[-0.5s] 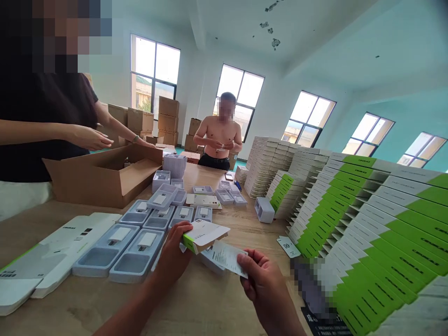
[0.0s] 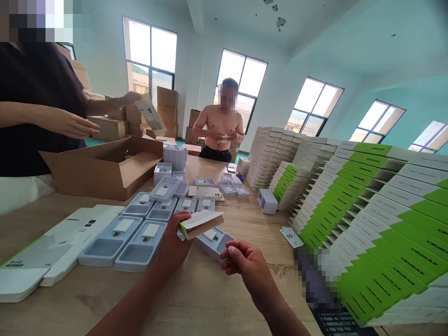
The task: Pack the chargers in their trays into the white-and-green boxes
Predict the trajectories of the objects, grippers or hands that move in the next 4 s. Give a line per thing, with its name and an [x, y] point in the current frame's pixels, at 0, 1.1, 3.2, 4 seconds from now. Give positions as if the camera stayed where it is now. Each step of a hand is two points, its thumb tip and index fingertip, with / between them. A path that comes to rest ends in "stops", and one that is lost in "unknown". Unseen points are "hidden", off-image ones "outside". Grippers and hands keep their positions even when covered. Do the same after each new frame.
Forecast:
white-and-green charger box: [201, 224] [212, 236] outside outside
plastic tray with charger: [214, 245] [235, 262] [223, 328] hidden
left hand: [192, 229]/[189, 218] [194, 236]/[202, 225] unknown
right hand: [227, 243]/[222, 246] [229, 271]/[237, 237] outside/[253, 332] outside

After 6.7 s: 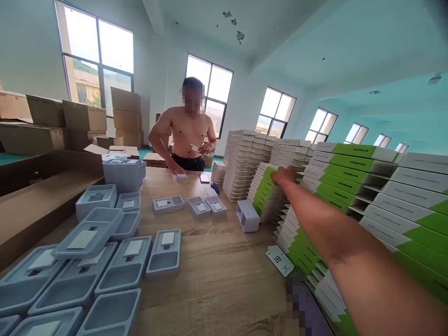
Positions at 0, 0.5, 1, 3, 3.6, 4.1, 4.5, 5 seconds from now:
right hand: [268, 167]/[272, 167] [207, 257]/[205, 246] outside outside unknown

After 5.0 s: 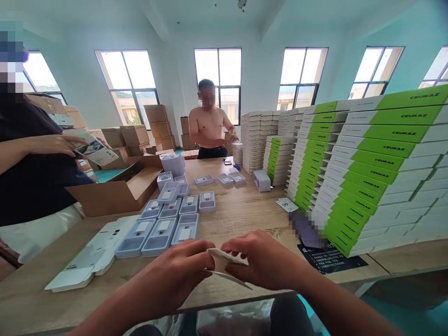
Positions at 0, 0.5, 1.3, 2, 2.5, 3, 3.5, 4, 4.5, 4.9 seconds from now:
white-and-green charger box: [224, 266] [214, 258] [207, 264] [209, 260] [211, 266] [215, 216] [219, 215] stops
white instruction card: [287, 204] [287, 204] [287, 204] [287, 204] [287, 204] [280, 201] [284, 203] [280, 197] [254, 207] [244, 232]
left hand: [208, 268]/[216, 278] [201, 267]/[228, 248] [207, 275]/[212, 263] [199, 273]/[204, 259] [194, 254]/[192, 232] [223, 223]/[220, 222] [223, 224]/[221, 221] [223, 226]/[221, 223] [220, 225]/[218, 220] [216, 229]/[215, 219]
right hand: [226, 257]/[238, 270] [237, 264]/[233, 251] [235, 262]/[234, 254] [228, 263]/[230, 252] [233, 255]/[239, 231] [274, 204]/[278, 201] [280, 204]/[285, 204] [277, 189]/[280, 192] [261, 202]/[255, 202] [237, 224]/[243, 222]

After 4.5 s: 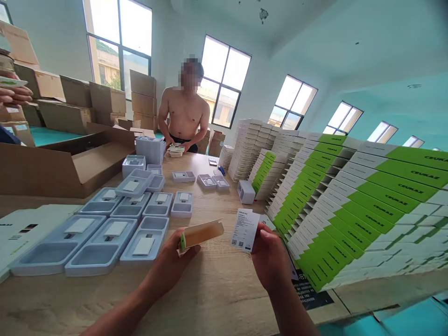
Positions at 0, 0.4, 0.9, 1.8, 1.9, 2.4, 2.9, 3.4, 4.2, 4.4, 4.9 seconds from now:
white-and-green charger box: [201, 235] [203, 238] [202, 241] [127, 254] [130, 253] [161, 252] [181, 267] [181, 273] [160, 256] [163, 263] [163, 263]
white instruction card: [245, 230] [231, 266] [215, 264] hidden hidden hidden hidden hidden hidden hidden hidden
plastic tray with charger: [146, 242] [146, 242] [146, 242] [151, 265] [156, 274] [175, 286] [216, 324] [211, 327] [212, 284] [199, 285] [215, 322]
left hand: [196, 243]/[194, 235] [190, 246]/[192, 233] [184, 249]/[191, 234] [115, 262]/[115, 241] [120, 269]/[122, 248] [141, 263]/[154, 241] [166, 265]/[177, 250] [158, 273]/[174, 257] [147, 271]/[153, 249] [144, 275]/[155, 252] [142, 276]/[153, 254]
right hand: [258, 228]/[248, 224] [228, 257]/[232, 251] [220, 271]/[219, 252] [117, 306]/[155, 264] [126, 311]/[161, 272] [182, 327]/[183, 289] outside/[226, 313] outside/[224, 292] [224, 319]/[227, 265] [214, 323]/[205, 273] outside/[228, 314]

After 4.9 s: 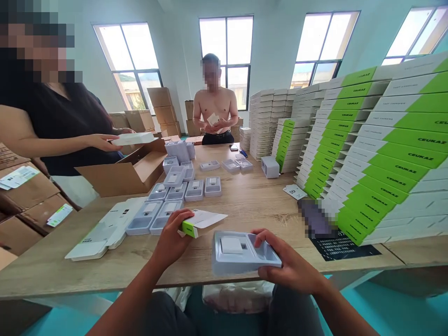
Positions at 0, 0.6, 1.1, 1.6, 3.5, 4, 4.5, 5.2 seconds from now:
white-and-green charger box: [203, 222] [214, 229] [225, 260] [224, 261] [251, 201] [284, 109] [293, 115] [293, 115]
left hand: [191, 230]/[195, 216] [204, 234]/[206, 222] [211, 260]/[199, 234] [202, 266]/[207, 263] [231, 226]/[240, 222] unknown
right hand: [258, 270]/[255, 250] [222, 260]/[245, 222] [242, 263]/[239, 240] [245, 265]/[235, 262] [263, 220]/[264, 201] [282, 115]/[289, 109] [240, 165]/[240, 162] [213, 214]/[213, 216]

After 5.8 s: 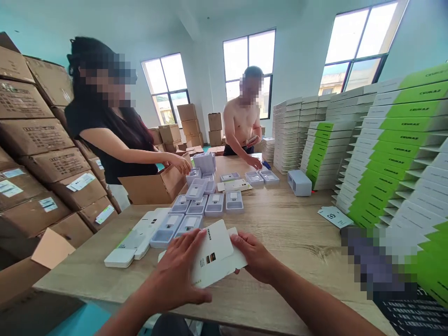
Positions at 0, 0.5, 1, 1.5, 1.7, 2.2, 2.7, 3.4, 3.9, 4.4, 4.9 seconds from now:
white-and-green charger box: [210, 254] [217, 256] [232, 244] [224, 242] [236, 232] [240, 245] [234, 260] [236, 275] [239, 277] [233, 274] [236, 274]
left hand: [201, 282]/[204, 230] [216, 242]/[220, 242] [220, 224]/[223, 231] [225, 240]/[220, 205] [225, 259]/[227, 207] [219, 259]/[243, 236] [224, 254]/[230, 246] [214, 280]/[225, 289] [216, 287]/[255, 270] [218, 282]/[235, 277] [218, 290]/[227, 278]
right hand: [229, 235]/[222, 247] [241, 227]/[230, 237] [243, 223]/[236, 233] [239, 226]/[233, 237] [259, 212]/[229, 220] [246, 227]/[233, 237] [236, 242]/[257, 259] [249, 267]/[255, 284] [263, 272]/[261, 272] [244, 273]/[244, 285] [248, 276]/[257, 264]

